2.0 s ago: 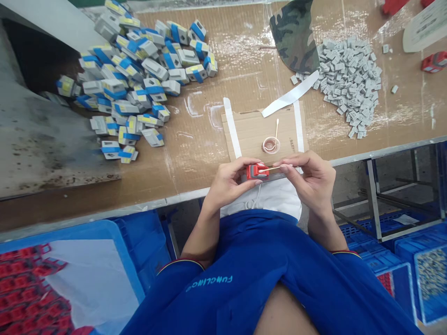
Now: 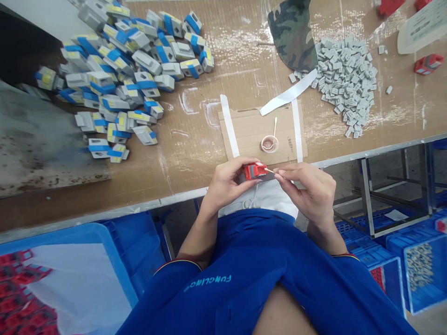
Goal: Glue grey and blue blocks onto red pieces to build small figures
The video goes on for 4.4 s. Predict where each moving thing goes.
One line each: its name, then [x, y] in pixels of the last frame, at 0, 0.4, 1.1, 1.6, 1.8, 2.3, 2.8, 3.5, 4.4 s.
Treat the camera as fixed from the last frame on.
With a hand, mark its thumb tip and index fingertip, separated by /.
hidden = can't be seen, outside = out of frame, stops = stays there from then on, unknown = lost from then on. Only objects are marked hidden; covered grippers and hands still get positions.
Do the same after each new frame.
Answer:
red toy piece: [256, 171] [255, 170] [256, 170] [254, 170] [247, 171] [147, 186] [144, 194] [203, 189] [219, 171]
wooden cotton swab: [274, 172] [273, 174] [269, 175] [277, 144] [277, 142] [277, 142] [277, 142] hidden hidden
grey and blue block: [146, 135] [146, 135] [146, 135] [146, 135] [146, 135] [146, 135] [172, 140] [229, 185] [234, 170]
left hand: [262, 183]/[260, 163] [261, 181]/[261, 163] [259, 180]/[261, 162] [260, 182]/[258, 162] [252, 185]/[249, 163] [158, 197]/[148, 174] [150, 208]/[144, 177] [204, 206]/[204, 175] [232, 187]/[228, 160]
right hand: [275, 177]/[275, 184] [274, 179]/[277, 185] [271, 178]/[271, 183] [285, 143]/[282, 144] [282, 143]/[288, 125] [162, 148]/[152, 126] [179, 146]/[161, 137] [220, 198]/[226, 163] [230, 181]/[233, 168]

